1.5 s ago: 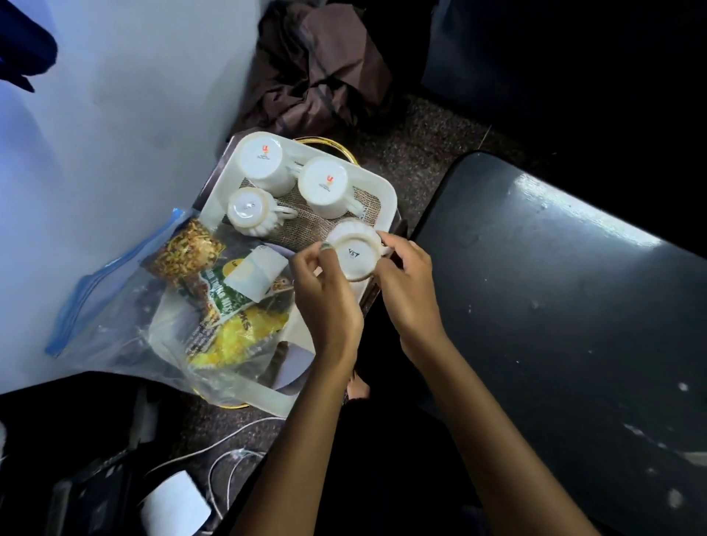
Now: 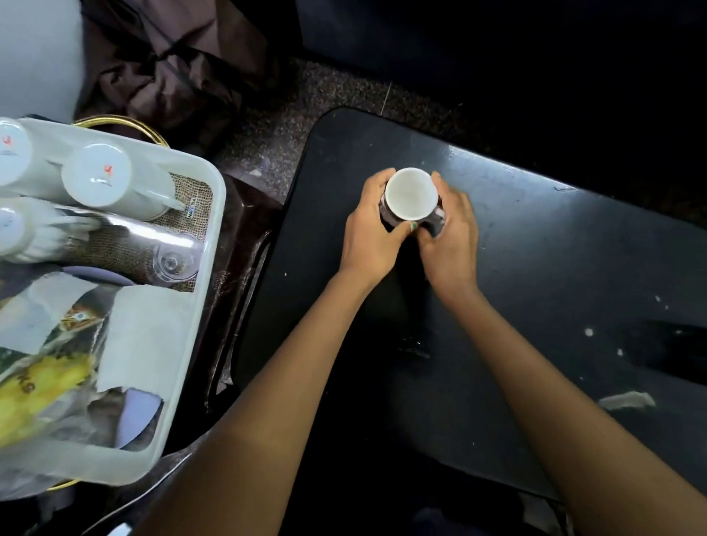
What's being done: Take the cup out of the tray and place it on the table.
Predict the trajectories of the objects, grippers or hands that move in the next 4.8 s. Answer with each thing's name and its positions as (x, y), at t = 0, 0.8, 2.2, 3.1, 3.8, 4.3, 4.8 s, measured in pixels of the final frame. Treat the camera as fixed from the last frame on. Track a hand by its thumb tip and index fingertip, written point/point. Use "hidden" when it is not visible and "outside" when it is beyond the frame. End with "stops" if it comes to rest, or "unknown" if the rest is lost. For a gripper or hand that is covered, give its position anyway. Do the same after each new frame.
patterned white teacup: (411, 199) (422, 175) stops
patterned white teacup: (22, 230) (22, 230) (20, 223) (284, 277) (488, 282) (509, 229) (514, 219)
left hand: (412, 227)/(393, 175) (417, 212)/(378, 153) outside (263, 291)/(246, 262) (491, 316)/(476, 255) (511, 260)/(500, 206) (517, 249)/(503, 196)
right hand: (425, 232)/(437, 175) (423, 216)/(462, 161) (62, 247)/(43, 245) (283, 295)/(314, 228) (486, 316)/(511, 259) (514, 254)/(538, 206) (519, 246)/(540, 199)

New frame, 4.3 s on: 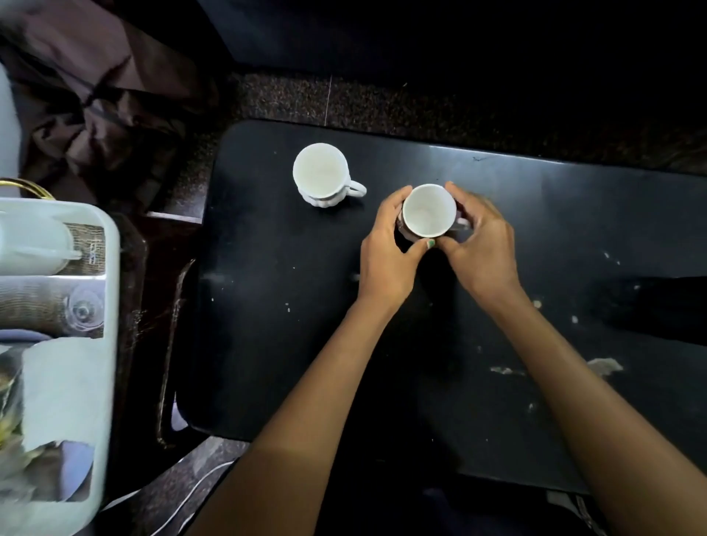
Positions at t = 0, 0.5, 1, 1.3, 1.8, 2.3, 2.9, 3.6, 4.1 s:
patterned white teacup: (428, 213) (432, 202) stops
plain white mug: (28, 243) (28, 243) (28, 243) (28, 243) (28, 243) (13, 239) (55, 293) (265, 311) (316, 276)
left hand: (428, 247)/(406, 193) (434, 234)/(410, 182) (414, 250)/(382, 207) (299, 282)/(275, 243) (13, 297)/outside outside outside/(25, 298) (249, 341)/(234, 276) (317, 314)/(291, 249)
right hand: (434, 240)/(448, 185) (440, 229)/(450, 177) (435, 242)/(472, 183) (338, 270)/(352, 216) (36, 280)/(45, 235) (25, 281)/(28, 220) (17, 275)/(15, 279) (267, 350)/(272, 273) (315, 312)/(327, 252)

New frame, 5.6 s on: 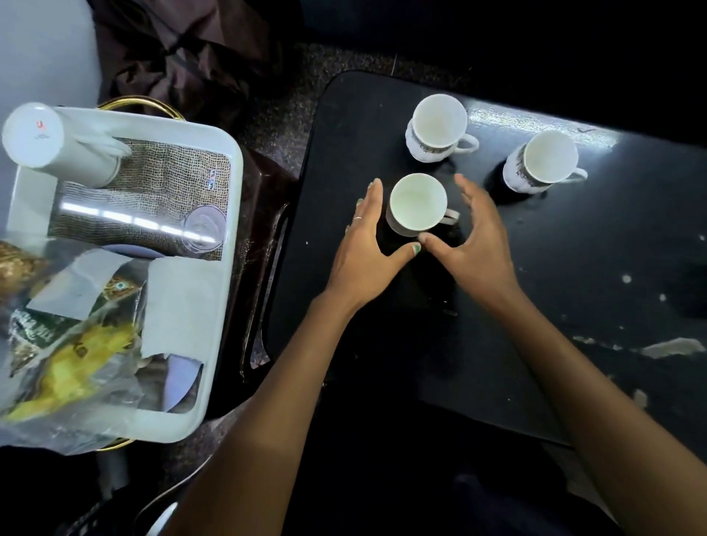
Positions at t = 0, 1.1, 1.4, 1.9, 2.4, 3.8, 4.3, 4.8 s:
plain white mug: (57, 145) (57, 145) (63, 151) (153, 166) (345, 195) (532, 236) (543, 234) (543, 234)
left hand: (418, 243)/(375, 178) (41, 172)/(28, 171) (30, 176)/(44, 164) (94, 179)/(137, 184) (335, 192)/(326, 189) (506, 268)/(504, 203) (513, 249)/(492, 198) (551, 184)/(523, 160)
right hand: (420, 237)/(456, 178) (98, 169)/(96, 126) (111, 197)/(95, 139) (179, 162)/(168, 141) (372, 238)/(396, 158) (512, 267)/(541, 217) (525, 254)/(562, 201) (569, 201)/(569, 179)

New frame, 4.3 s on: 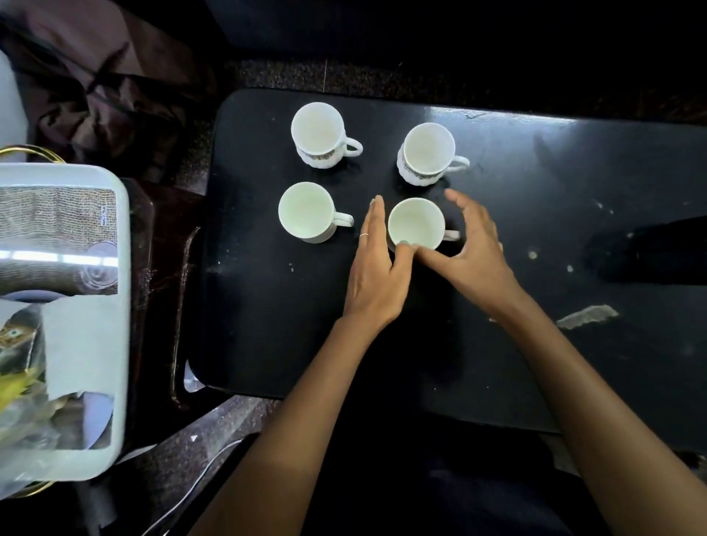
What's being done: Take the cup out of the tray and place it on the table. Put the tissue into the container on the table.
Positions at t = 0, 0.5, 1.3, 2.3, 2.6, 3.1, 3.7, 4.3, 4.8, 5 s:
plain white mug: (416, 225) (416, 225) (416, 225) (404, 217) stops
stack of white tissues: (81, 346) (81, 346) (81, 346) (81, 346) (81, 346) (81, 346) (81, 346) (76, 325) (93, 321) (141, 310)
left hand: (402, 242)/(378, 195) (421, 175)/(404, 154) (387, 195)/(370, 171) (390, 222)/(370, 207) (379, 237)/(361, 218) (251, 288)/(222, 239) (101, 364)/(66, 335) (99, 363)/(70, 332) (60, 321)/(12, 289) (104, 290)/(80, 259)
right hand: (411, 246)/(443, 190) (448, 189)/(449, 167) (467, 190)/(484, 177) (439, 210)/(431, 210) (452, 217)/(467, 193) (288, 255)/(284, 211) (76, 319)/(79, 287) (108, 304)/(112, 303) (107, 297)/(97, 293) (140, 274)/(138, 265)

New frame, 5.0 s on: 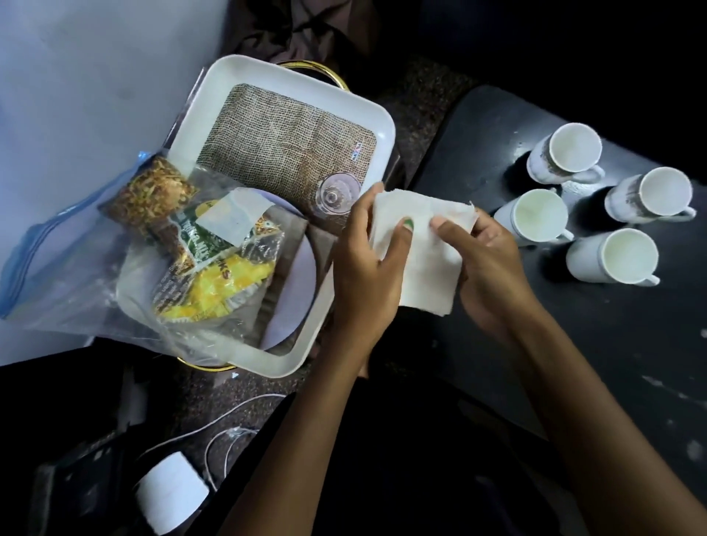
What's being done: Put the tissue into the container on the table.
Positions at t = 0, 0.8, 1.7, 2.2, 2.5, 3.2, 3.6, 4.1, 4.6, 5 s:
stack of white tissues: (421, 250) (568, 303) outside outside outside outside outside outside outside outside
left hand: (404, 221)/(379, 186) (535, 287)/(553, 274) outside outside outside outside outside outside outside outside
right hand: (432, 219)/(430, 210) (577, 310)/(576, 280) outside outside outside outside outside outside outside outside

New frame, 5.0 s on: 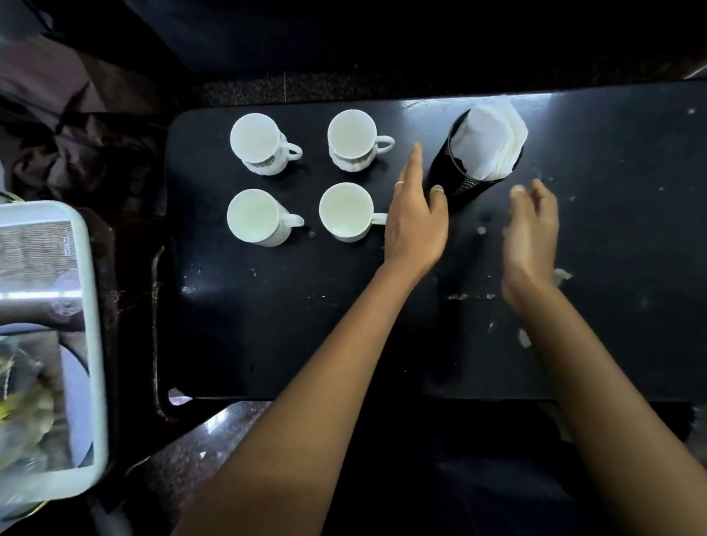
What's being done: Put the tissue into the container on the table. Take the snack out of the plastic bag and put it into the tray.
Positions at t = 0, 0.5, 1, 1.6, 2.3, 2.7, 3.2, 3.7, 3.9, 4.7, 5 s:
clear zip bag of snacks: (27, 409) (27, 409) (27, 409) (51, 375) (36, 357) (54, 354) (53, 372) (25, 358) outside (29, 331) (91, 318)
left hand: (433, 194)/(414, 146) (265, 289)/(249, 238) outside outside outside outside outside outside outside outside outside
right hand: (518, 187)/(532, 176) (296, 284)/(303, 235) (34, 363)/(27, 326) outside outside outside outside outside outside outside outside

